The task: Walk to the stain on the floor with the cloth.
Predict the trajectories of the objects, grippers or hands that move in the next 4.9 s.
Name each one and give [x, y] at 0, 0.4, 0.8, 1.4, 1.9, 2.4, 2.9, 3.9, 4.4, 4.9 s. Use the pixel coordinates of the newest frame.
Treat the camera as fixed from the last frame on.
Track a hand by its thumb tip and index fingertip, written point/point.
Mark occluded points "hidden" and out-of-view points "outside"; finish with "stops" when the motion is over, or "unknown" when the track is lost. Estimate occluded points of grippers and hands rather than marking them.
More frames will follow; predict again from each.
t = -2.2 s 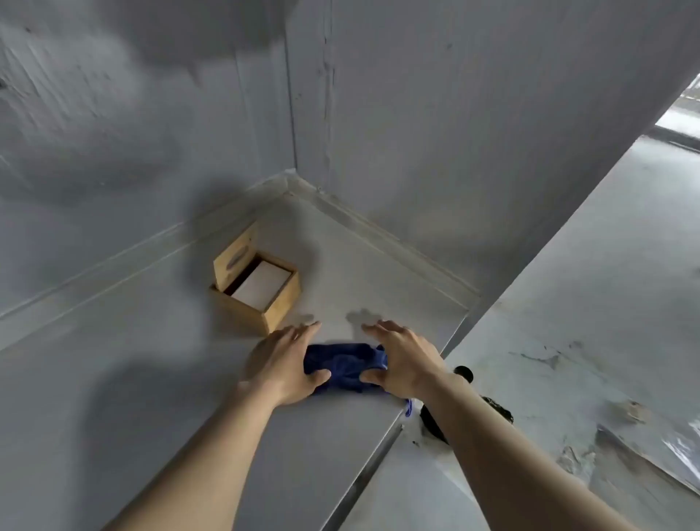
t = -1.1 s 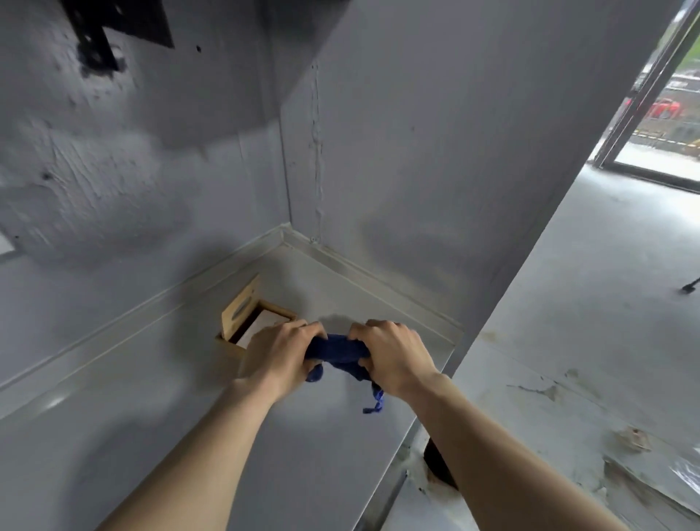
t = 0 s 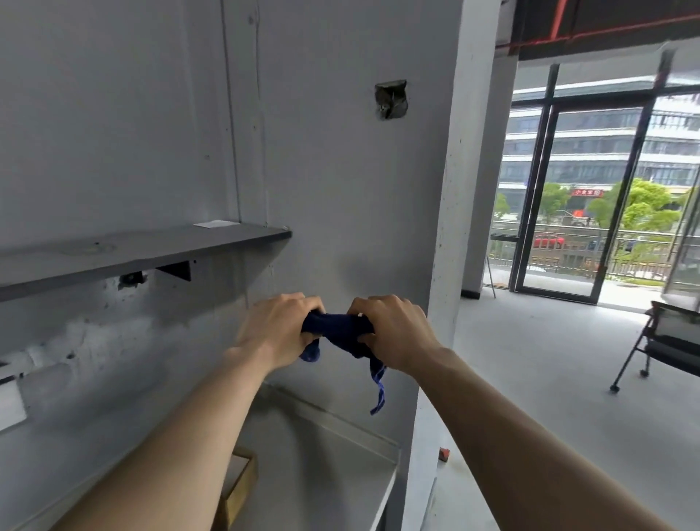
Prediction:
blue cloth: [340, 331] [462, 371] outside hidden hidden hidden hidden hidden outside outside
left hand: [313, 326]/[321, 321] [434, 365]/[439, 357] outside unknown
right hand: [363, 336]/[353, 320] [488, 383]/[474, 359] outside unknown

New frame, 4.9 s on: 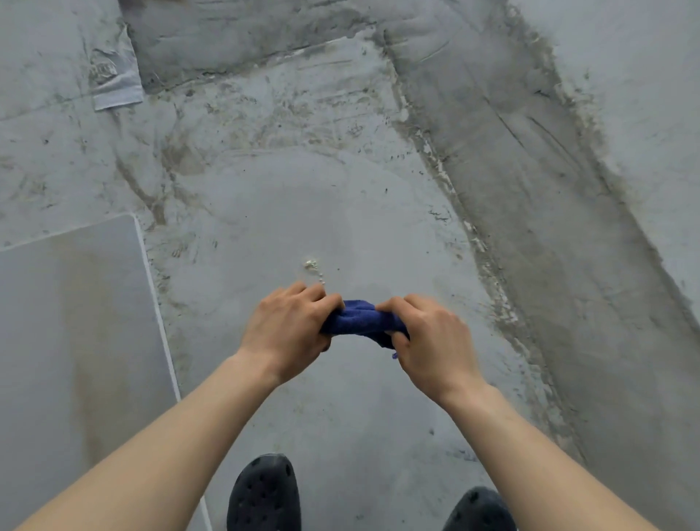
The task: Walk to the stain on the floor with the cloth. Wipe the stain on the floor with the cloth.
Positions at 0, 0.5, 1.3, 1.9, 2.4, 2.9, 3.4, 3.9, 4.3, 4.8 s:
blue cloth: [360, 320] [351, 336] [342, 329] [347, 328] [351, 327] [382, 271] [380, 239] [373, 321] [377, 268] [377, 276]
left hand: [322, 337]/[334, 314] [321, 353]/[331, 334] [332, 345]/[336, 311] [302, 307]/[276, 271] stops
right hand: [397, 331]/[378, 311] [371, 351]/[366, 334] [364, 344]/[349, 323] [316, 370]/[308, 332] [305, 336]/[318, 339] [347, 280]/[345, 262] [348, 247]/[346, 227] [343, 344]/[332, 317] [346, 268]/[344, 247] [345, 284]/[342, 263]

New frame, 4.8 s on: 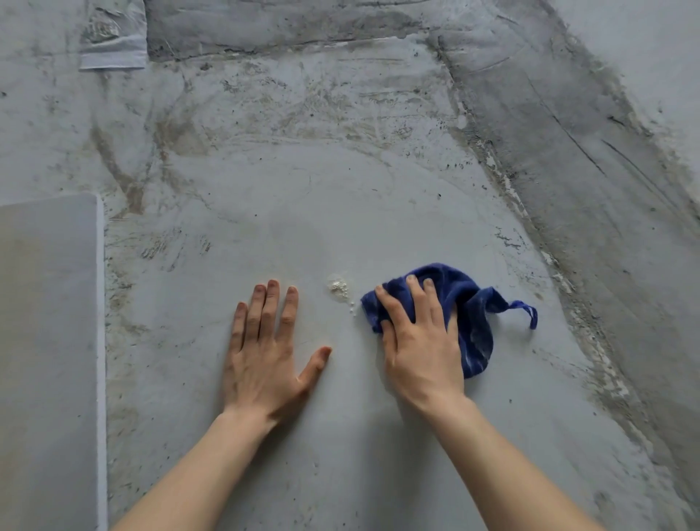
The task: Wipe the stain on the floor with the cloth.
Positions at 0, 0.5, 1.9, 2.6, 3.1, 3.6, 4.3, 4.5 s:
blue cloth: [435, 312] [428, 356] [362, 247] [361, 269] [334, 215] [352, 276] [394, 358] [402, 387]
left hand: [322, 347]/[288, 291] [321, 348]/[287, 292] [321, 346]/[278, 292] [321, 346]/[279, 293] [320, 345]/[277, 297] [322, 348]/[280, 294] [321, 355]/[288, 298] [336, 362]/[314, 303]
right hand: [388, 320]/[383, 289] [392, 387]/[403, 329] [326, 264]/[319, 243] [355, 256]/[357, 242] [296, 219]/[296, 195] [323, 293]/[316, 262] [370, 397]/[355, 359] [378, 426]/[362, 391]

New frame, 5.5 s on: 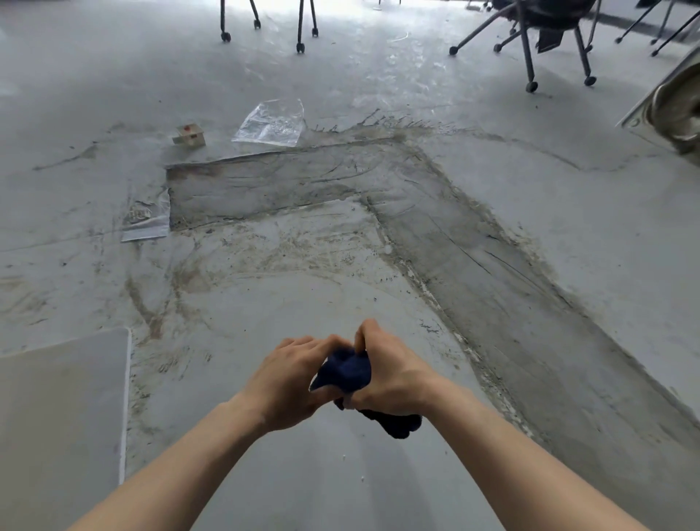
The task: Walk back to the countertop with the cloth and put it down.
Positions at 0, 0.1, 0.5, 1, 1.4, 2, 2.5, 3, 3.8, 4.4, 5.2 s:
blue cloth: [359, 383] [360, 380] [377, 386] [370, 342] [402, 308] hidden hidden hidden hidden hidden hidden
left hand: [344, 389]/[351, 351] [341, 373]/[344, 349] [331, 356]/[331, 336] [333, 337]/[330, 322] [360, 299]/[355, 280] unknown
right hand: [345, 403]/[361, 353] [346, 403]/[367, 351] [395, 390]/[390, 368] [415, 332]/[394, 321] [460, 298]/[433, 286] unknown

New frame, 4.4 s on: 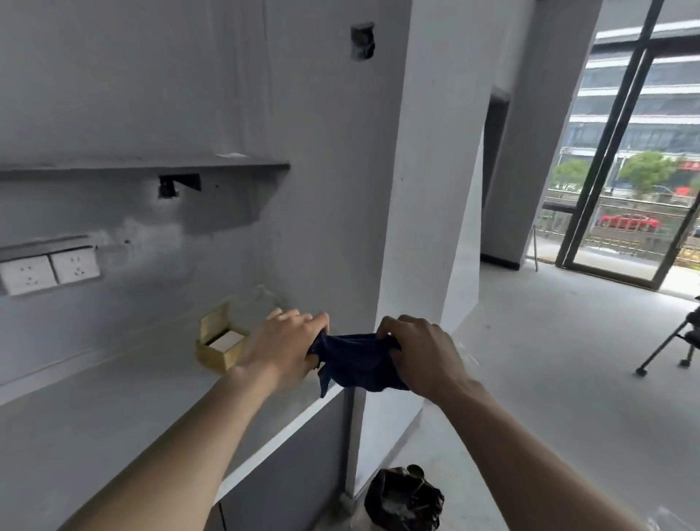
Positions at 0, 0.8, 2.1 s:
blue cloth: [358, 360] [317, 307] [305, 353]
left hand: [319, 347]/[322, 334] [292, 307]/[293, 298] [284, 364]/[288, 352]
right hand: [398, 350]/[380, 339] [340, 301]/[330, 293] [325, 353]/[318, 348]

